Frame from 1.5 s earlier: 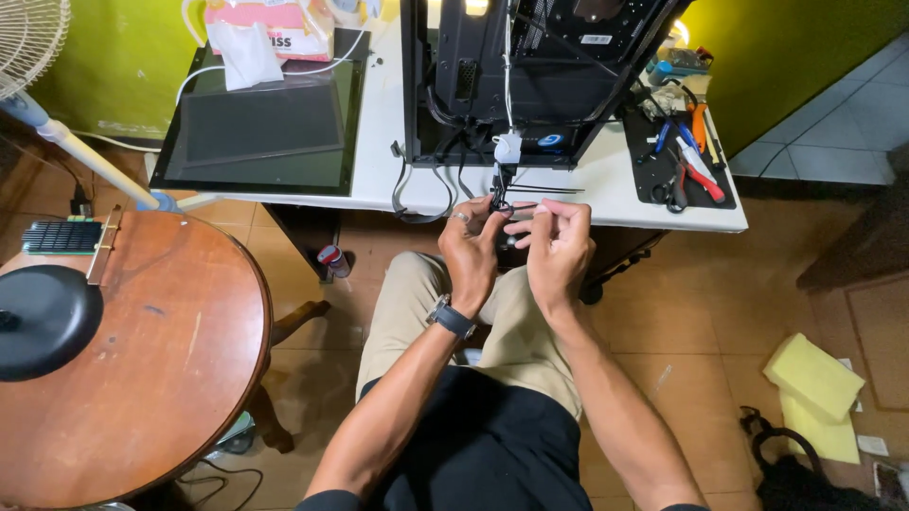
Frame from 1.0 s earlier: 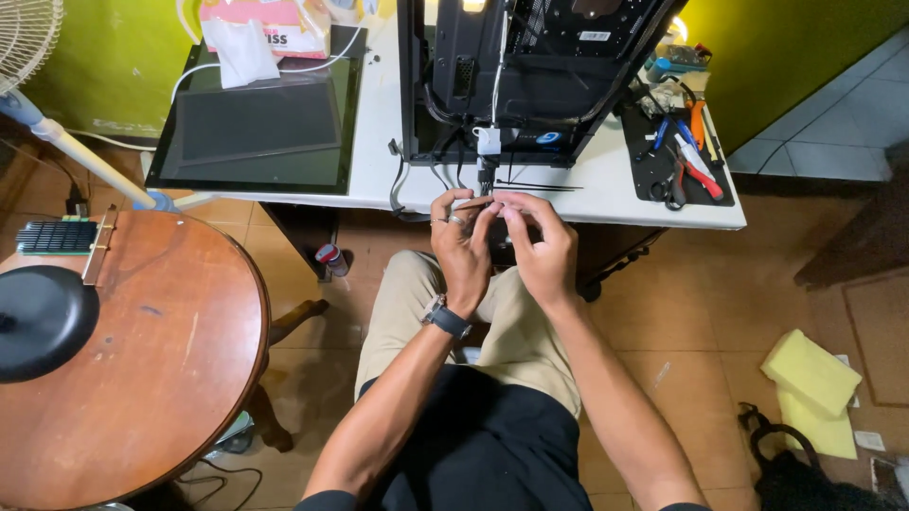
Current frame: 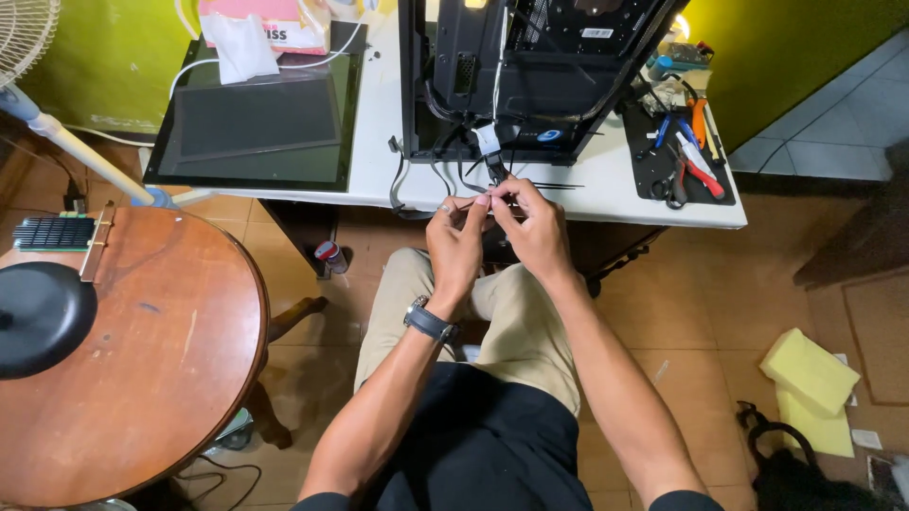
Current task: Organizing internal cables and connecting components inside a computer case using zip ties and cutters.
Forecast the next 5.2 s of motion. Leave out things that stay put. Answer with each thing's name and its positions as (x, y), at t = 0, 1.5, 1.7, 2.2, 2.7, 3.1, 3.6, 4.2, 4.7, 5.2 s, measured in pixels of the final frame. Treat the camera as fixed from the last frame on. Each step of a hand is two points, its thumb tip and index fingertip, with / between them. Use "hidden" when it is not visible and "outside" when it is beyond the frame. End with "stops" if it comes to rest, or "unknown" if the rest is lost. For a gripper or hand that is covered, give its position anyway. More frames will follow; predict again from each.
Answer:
black zip tie: (476, 203) (492, 203) (492, 204) (491, 201) (480, 208) (488, 198) (465, 209) (455, 200) (452, 200) (457, 208)
left hand: (483, 198)/(486, 206) (472, 202)/(477, 211) (468, 202)/(474, 212) (491, 202)/(496, 196) (499, 201)/(500, 202) (490, 199)/(493, 208) (489, 197)/(493, 201) (493, 201)/(491, 186) (487, 196)/(484, 197) (486, 195)/(484, 199)
right hand: (496, 200)/(494, 194) (516, 201)/(513, 195) (516, 200)/(511, 196) (522, 209)/(523, 196) (510, 200)/(503, 195) (510, 198)/(501, 193) (505, 205)/(513, 188) (488, 203)/(500, 187) (491, 204)/(495, 188) (493, 202)/(491, 192)

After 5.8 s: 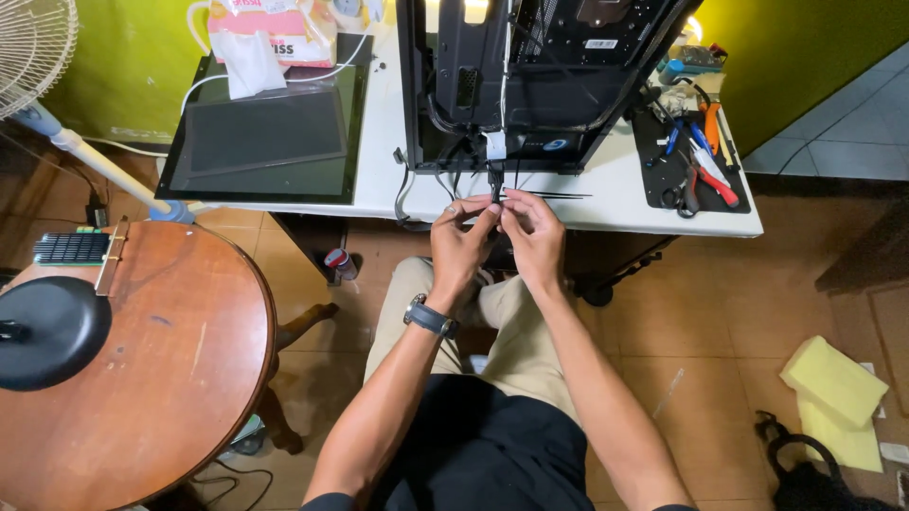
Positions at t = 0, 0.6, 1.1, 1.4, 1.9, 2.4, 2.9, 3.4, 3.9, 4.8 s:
black cable bundle with white connector: (496, 179) (490, 180) (492, 178) (487, 178) (506, 184) (515, 180) (493, 185) (496, 189) (526, 175) (494, 177)
black zip tie: (469, 214) (456, 218) (456, 215) (458, 215) (486, 220) (502, 217) (475, 221) (478, 225) (520, 227) (507, 231)
left hand: (492, 203)/(488, 201) (486, 206)/(486, 219) (488, 210)/(489, 208) (496, 223)/(492, 201) (493, 231)/(501, 205) (506, 189)/(499, 168) (473, 163)/(470, 147) (473, 162)/(475, 153) (493, 174)/(488, 159) (477, 169)/(471, 157)
right hand: (502, 213)/(504, 192) (495, 210)/(490, 204) (498, 212)/(497, 199) (508, 211)/(506, 199) (509, 221)/(513, 206) (507, 220)/(518, 198) (486, 198)/(492, 185) (497, 215)/(494, 201) (537, 182)/(549, 166) (487, 197)/(505, 158)

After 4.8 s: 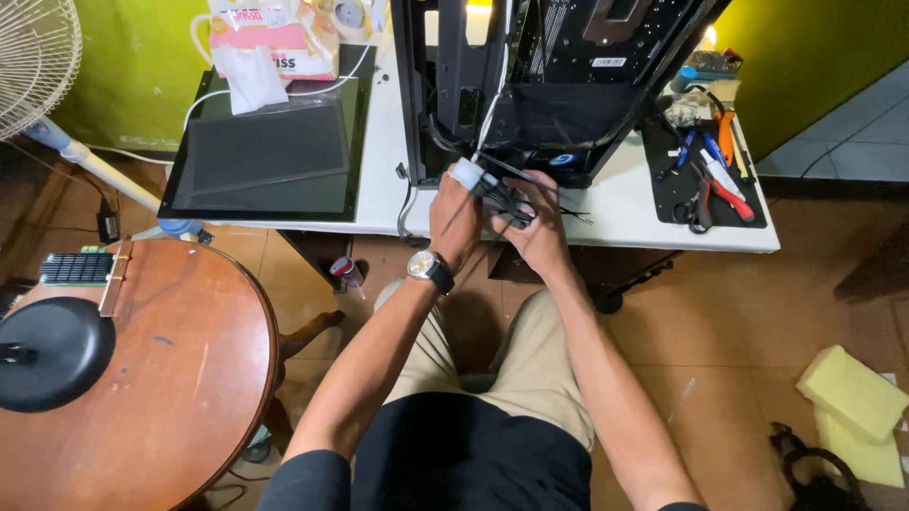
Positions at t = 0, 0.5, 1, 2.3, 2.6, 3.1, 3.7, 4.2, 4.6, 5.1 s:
black cable bundle with white connector: (497, 194) (505, 192) (514, 190) (520, 167) (527, 166) (532, 170) stops
left hand: (480, 186)/(474, 174) (474, 182)/(471, 170) (531, 226)/(497, 221) (526, 159)/(503, 166) (531, 157)/(515, 164) (491, 192)/(495, 180) (489, 182)/(476, 174) (513, 177)/(479, 174) (496, 171)/(485, 163) (483, 166)/(478, 167)
right hand: (490, 216)/(509, 176) (507, 165)/(527, 156) (530, 231)/(532, 167) (531, 182)/(530, 176) (533, 186)/(530, 183) (549, 173)/(538, 167) (521, 174)/(529, 177) (520, 185)/(524, 176) (525, 182)/(556, 175) (534, 188)/(521, 180)

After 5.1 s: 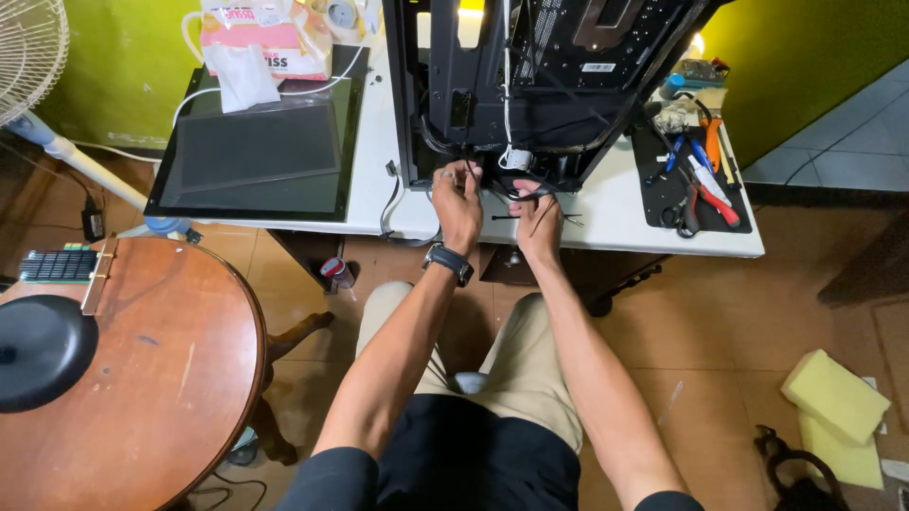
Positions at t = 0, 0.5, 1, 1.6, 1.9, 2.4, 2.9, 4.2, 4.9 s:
black cable bundle with white connector: (523, 179) (526, 179) (532, 176) (536, 173) (540, 174) (534, 175) (534, 175) (524, 171) (496, 163)
left hand: (476, 168)/(472, 169) (487, 192)/(495, 179) (509, 203)/(521, 181) (527, 209)/(536, 187) (506, 201)/(510, 180) (483, 210)/(493, 180) (483, 212)/(491, 186) (505, 152)/(503, 137) (482, 129)/(476, 134)
right hand: (526, 191)/(514, 182) (526, 174)/(542, 168) (534, 176)/(551, 169) (553, 193)/(548, 191) (556, 190)/(557, 194) (554, 202)/(551, 199) (548, 203)/(551, 189) (531, 175)/(525, 149) (508, 166)/(505, 147)

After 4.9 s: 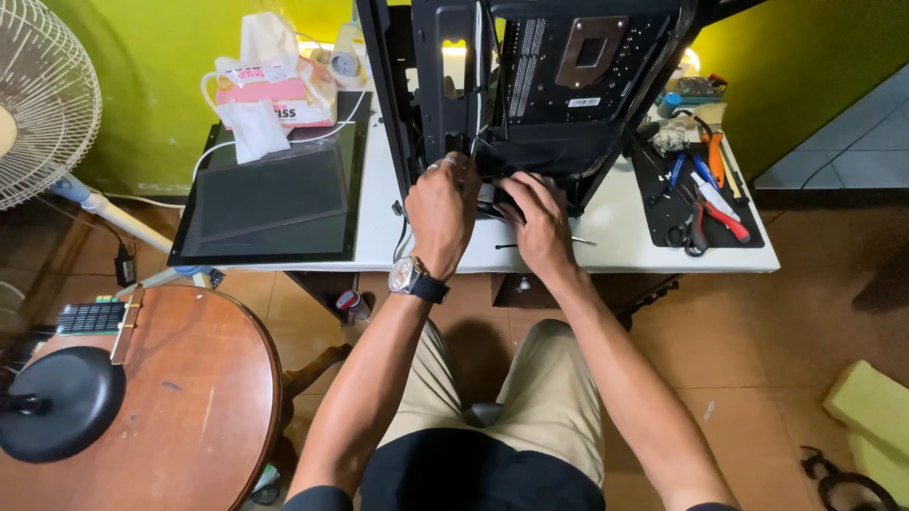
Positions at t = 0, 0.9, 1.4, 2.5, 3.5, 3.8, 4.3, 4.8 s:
black cable bundle with white connector: (490, 199) (501, 200) (500, 200) (498, 208) (506, 206) (505, 204) (510, 208) (506, 201)
black zip tie: hidden (505, 259) (505, 259) (489, 252) (498, 252) (504, 259) (525, 245) (515, 243)
left hand: (473, 168)/(468, 172) (471, 186)/(473, 173) (467, 208)/(462, 178) (491, 209)/(483, 199) (498, 217)/(487, 204) (493, 216)/(483, 204) (500, 210)/(496, 201) (493, 212)/(489, 209)
right hand: (502, 200)/(498, 183) (553, 220)/(558, 215) (503, 216)/(514, 192) (503, 210)/(494, 198) (515, 206)/(507, 193) (522, 205)/(515, 192) (666, 182)/(666, 183) (662, 159)/(689, 150)

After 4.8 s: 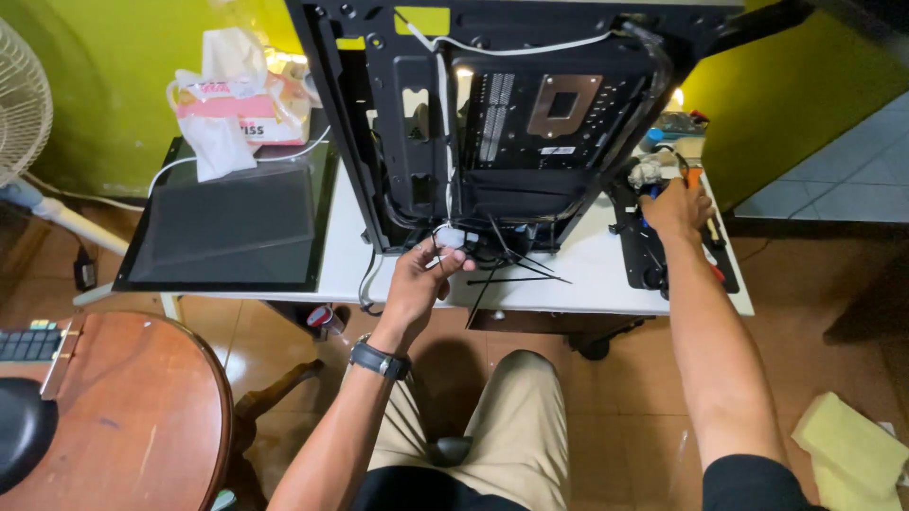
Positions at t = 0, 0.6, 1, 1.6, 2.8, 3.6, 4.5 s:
black cable bundle with white connector: (476, 243) (476, 253) (463, 258) (469, 264) stops
black zip tie: (483, 288) (475, 300) (452, 298) (454, 303) (458, 312) (449, 313) (452, 315)
blue-handled cutters: (653, 210) (670, 265) (509, 332) (483, 293) (480, 290) (490, 290) (486, 283)
left hand: (462, 255)/(458, 250) (457, 263)/(456, 265) (442, 263)/(447, 260) (452, 265)/(457, 259) stops
right hand: (642, 197)/(669, 189) (662, 243)/(667, 233) (510, 331)/(497, 300) (476, 296)/(485, 290) (481, 281)/(499, 297) (483, 286)/(491, 289) (484, 292)/(516, 300)

